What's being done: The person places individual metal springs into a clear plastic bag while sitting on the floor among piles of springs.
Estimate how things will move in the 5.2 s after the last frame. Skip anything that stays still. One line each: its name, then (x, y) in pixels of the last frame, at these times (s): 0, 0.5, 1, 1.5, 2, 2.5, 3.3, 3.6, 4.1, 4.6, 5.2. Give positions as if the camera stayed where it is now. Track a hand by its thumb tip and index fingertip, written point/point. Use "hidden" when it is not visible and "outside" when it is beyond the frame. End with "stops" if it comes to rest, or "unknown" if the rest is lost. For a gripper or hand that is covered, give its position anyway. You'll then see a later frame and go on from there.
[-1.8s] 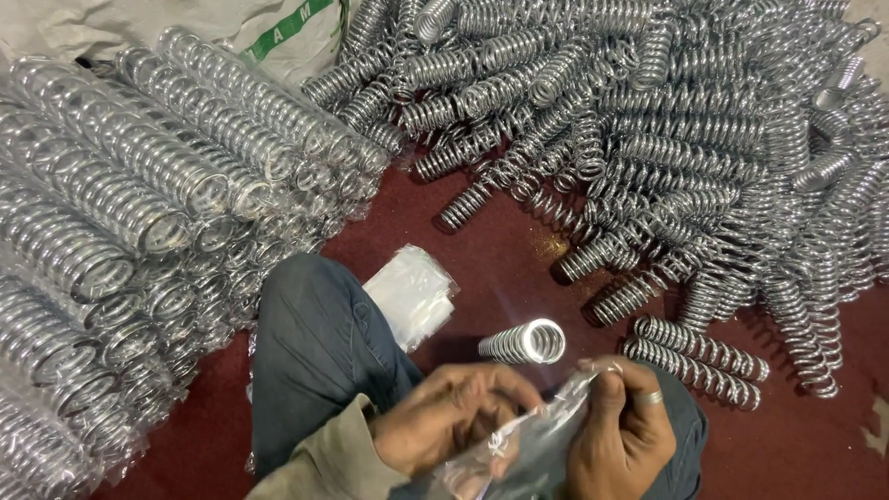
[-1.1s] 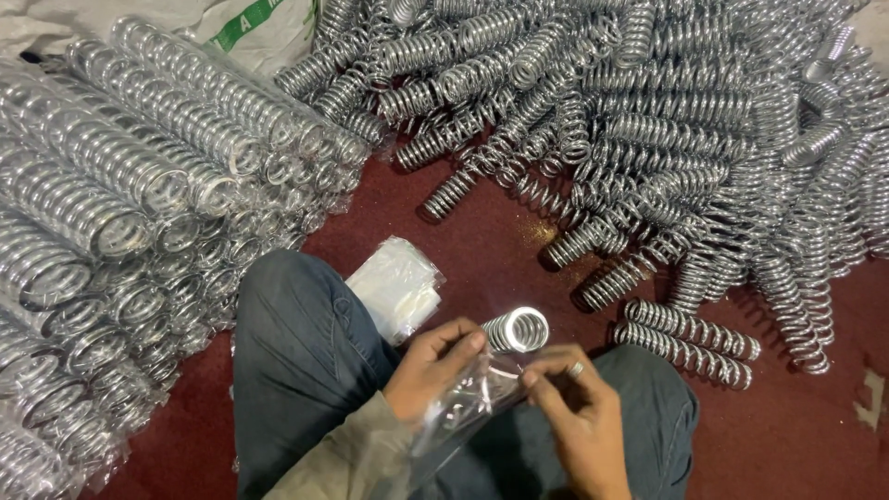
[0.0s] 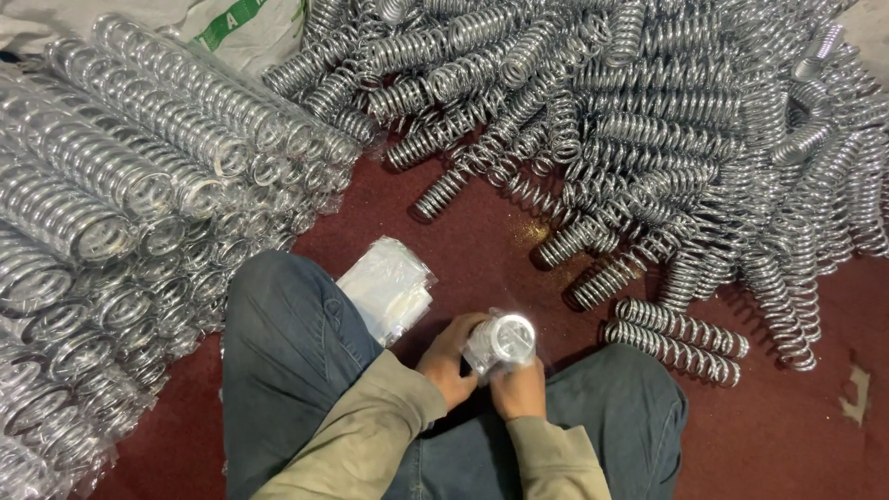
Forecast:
chrome coil spring: (500, 343) (475, 323) (491, 429) (349, 289) (118, 111) (52, 90) stops
clear plastic bag: (497, 347) (475, 322) (495, 426) (355, 287) (118, 111) (52, 90) stops
chrome coil spring: (621, 271) (621, 271) (621, 271) (621, 271) (621, 271) (621, 258) (459, 305) (470, 300) (467, 310) stops
clear plastic bag: hidden hidden hidden hidden hidden hidden hidden (401, 220) (441, 432) (453, 400) (490, 297)
left hand: (478, 360)/(486, 320) (483, 387)/(462, 320) (506, 412)/(507, 415) (422, 336)/(417, 286) (227, 178)/(179, 105) (323, 268)/(312, 257) (329, 249)/(331, 244) (371, 211)/(373, 202) (463, 396)/(466, 372) (455, 298)/(456, 318) (430, 303)/(427, 313)
right hand: (508, 365)/(501, 350) (491, 375)/(495, 330) (498, 407)/(499, 379) (496, 393)/(506, 357) (526, 384)/(532, 357) (568, 279)/(639, 275) (440, 332)/(448, 288) (446, 305)/(489, 254) (471, 371)/(478, 372) (498, 323)/(497, 326) (446, 309)/(450, 293)

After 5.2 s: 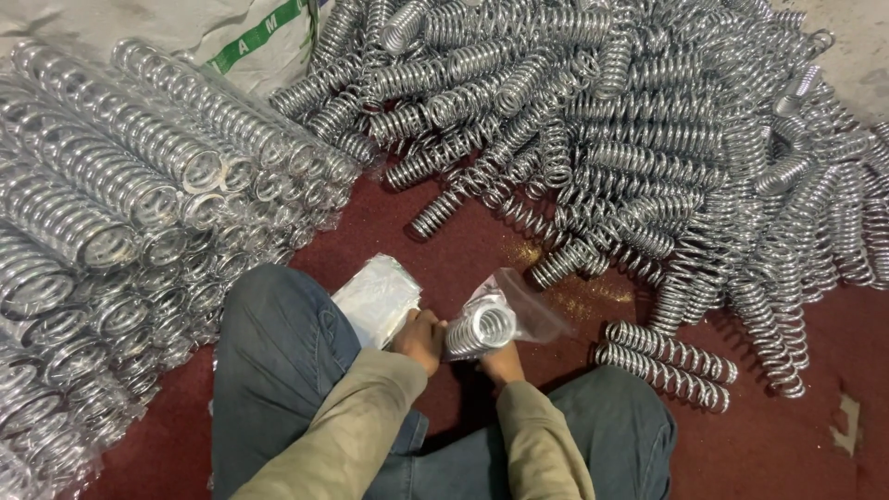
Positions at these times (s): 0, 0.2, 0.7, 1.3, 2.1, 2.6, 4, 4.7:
chrome coil spring: (481, 331) (482, 331) (466, 328) (443, 372) (187, 90) (159, 104) stops
clear plastic bag: (503, 317) (506, 317) (466, 323) (446, 370) (188, 90) (159, 104) stops
chrome coil spring: (578, 254) (578, 254) (578, 254) (578, 254) (578, 254) (565, 258) (536, 250) (489, 328)
left hand: (441, 321)/(437, 331) (442, 348)/(452, 320) (476, 377)/(448, 330) (499, 380)/(503, 386) (294, 174)/(267, 112) (341, 320)/(338, 293) (363, 290)/(342, 290) (353, 255)/(353, 248)
right hand: (459, 327)/(463, 311) (466, 357)/(472, 334) (459, 389)/(485, 331) (506, 384)/(518, 361) (513, 350)/(522, 329) (544, 276)/(567, 284) (520, 275)/(521, 277) (447, 336)/(471, 318)

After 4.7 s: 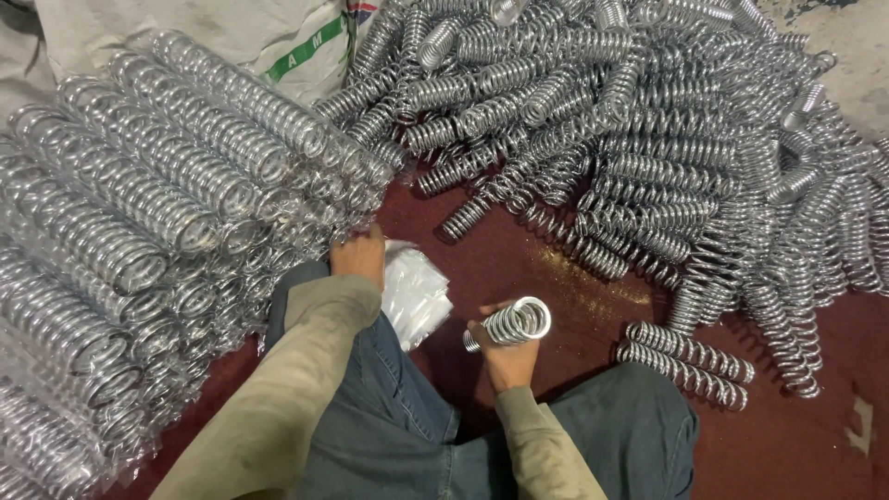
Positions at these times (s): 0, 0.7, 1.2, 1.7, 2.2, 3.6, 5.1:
chrome coil spring: (508, 325) (493, 331) (493, 331) (493, 331) (493, 331) (496, 352) (485, 375)
clear plastic bag: (396, 257) (487, 397) (455, 460) (451, 425) (496, 385) (501, 348) (486, 374)
left hand: (375, 255)/(375, 249) (463, 364)/(475, 352) (476, 411)/(479, 429) (466, 344)/(470, 357) (475, 307)/(477, 320) (476, 379)/(474, 339) (517, 426)/(511, 357)
right hand: (466, 333)/(490, 316) (531, 359)/(521, 360) (515, 389)/(510, 386) (498, 378)/(500, 385) (516, 322)/(502, 327) (564, 335)/(565, 332) (517, 395)/(505, 358)

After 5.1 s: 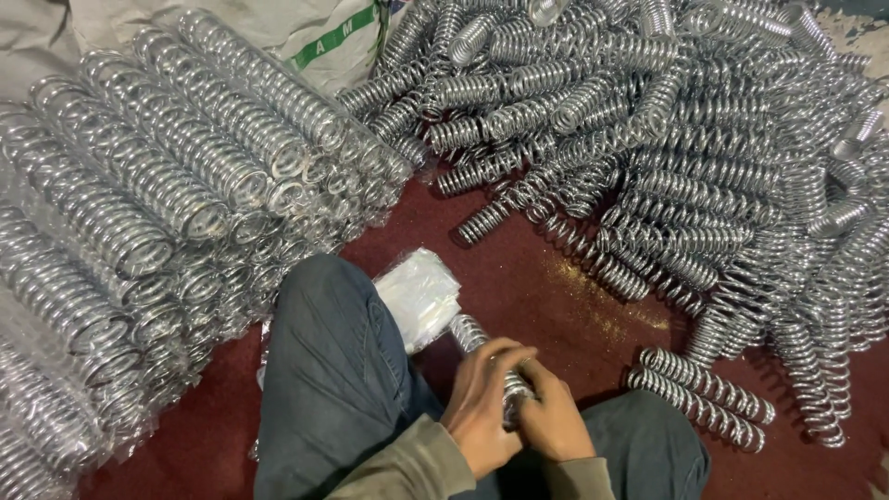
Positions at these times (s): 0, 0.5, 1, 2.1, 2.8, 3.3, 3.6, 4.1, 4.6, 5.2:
chrome coil spring: (493, 368) (199, 133) (112, 86) (91, 126) stops
clear plastic bag: (493, 368) (199, 134) (112, 86) (91, 126) stops
chrome coil spring: (707, 385) (707, 385) (707, 380) (606, 340) (502, 352) (476, 340) (486, 345) (486, 345) (486, 345) (502, 350)
clear plastic bag: hidden hidden hidden hidden hidden (434, 261) (455, 428) (439, 439) (493, 385) (496, 349)
left hand: (520, 423)/(521, 353) (318, 235)/(174, 155) (206, 123)/(79, 83) (379, 284)/(368, 276) (376, 277)/(374, 270) (410, 246)/(412, 248) (443, 384)/(452, 367) (445, 363)/(458, 395) (475, 316)/(479, 328) (461, 356)/(463, 335)
right hand: (523, 392)/(513, 354) (507, 365)/(555, 298) (614, 350)/(653, 344) (595, 354)/(610, 322) (526, 359)/(512, 327) (456, 339)/(483, 289) (498, 379)/(490, 373) (493, 412)/(497, 420) (499, 344)/(502, 335) (499, 359)/(503, 341)

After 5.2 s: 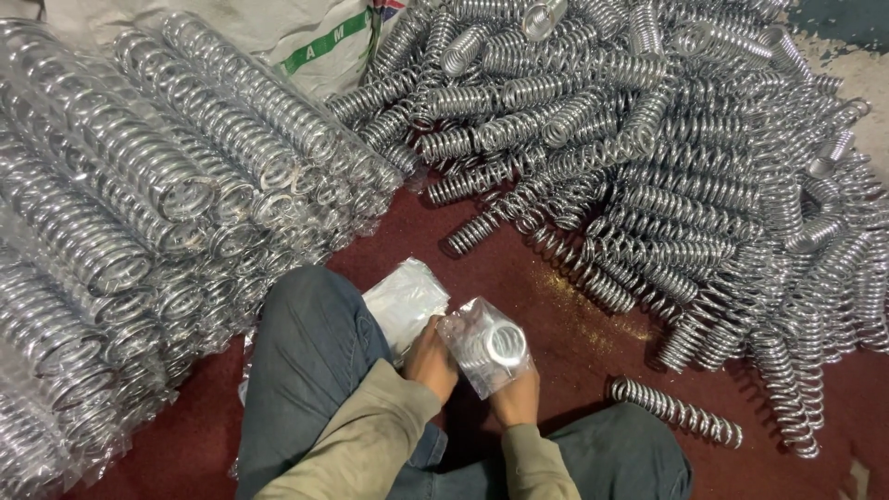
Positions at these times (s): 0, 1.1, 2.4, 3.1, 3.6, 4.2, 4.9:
chrome coil spring: (493, 347) (505, 442) (211, 71) (153, 94) stops
clear plastic bag: (486, 347) (503, 441) (211, 71) (153, 94) stops
chrome coil spring: (676, 412) (676, 412) (690, 418) (584, 372) (509, 356) (489, 368) (509, 382)
clear plastic bag: hidden hidden hidden hidden hidden (396, 241) (445, 444)
left hand: (452, 355)/(453, 334) (516, 451)/(515, 445) (268, 174)/(285, 101) (359, 270)/(363, 267) (391, 293)/(370, 285) (359, 247)/(375, 246) (477, 412)/(463, 406)
right hand: (490, 357)/(494, 339) (498, 449)/(511, 443) (585, 410)/(609, 373) (529, 382)/(534, 342) (554, 384)/(544, 346) (486, 387)/(499, 340) (512, 443)/(504, 392)

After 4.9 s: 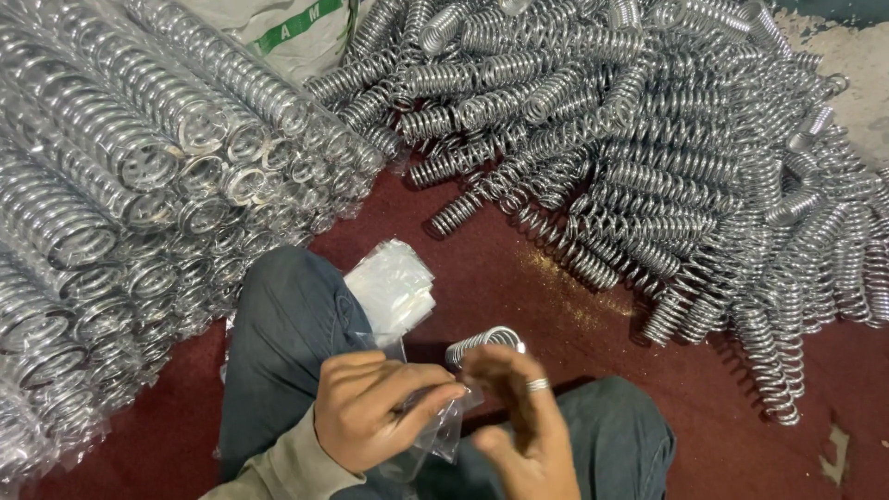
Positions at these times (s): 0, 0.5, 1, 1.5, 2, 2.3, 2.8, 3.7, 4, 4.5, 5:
clear plastic bag: (428, 417) (457, 432) (478, 458) (467, 435) (472, 404) (484, 390) (487, 393) (514, 429) (486, 453) (497, 433) (475, 388)
left hand: (459, 384)/(445, 379) (468, 416)/(464, 409) (486, 441)/(489, 441) (483, 345)/(486, 350) (496, 321)/(494, 336) (485, 325)/(492, 336) (467, 342)/(475, 344) (486, 375)/(501, 365) (451, 363)/(473, 405) (493, 337)/(489, 353) (453, 338)/(447, 349)
right hand: (494, 413)/(488, 366) (507, 404)/(499, 408) (522, 421)/(529, 428) (519, 377)/(513, 379) (537, 344)/(546, 346) (522, 345)/(536, 346) (518, 353)/(527, 348) (541, 372)/(556, 380) (503, 416)/(502, 390) (528, 350)/(525, 359) (475, 365)/(481, 350)

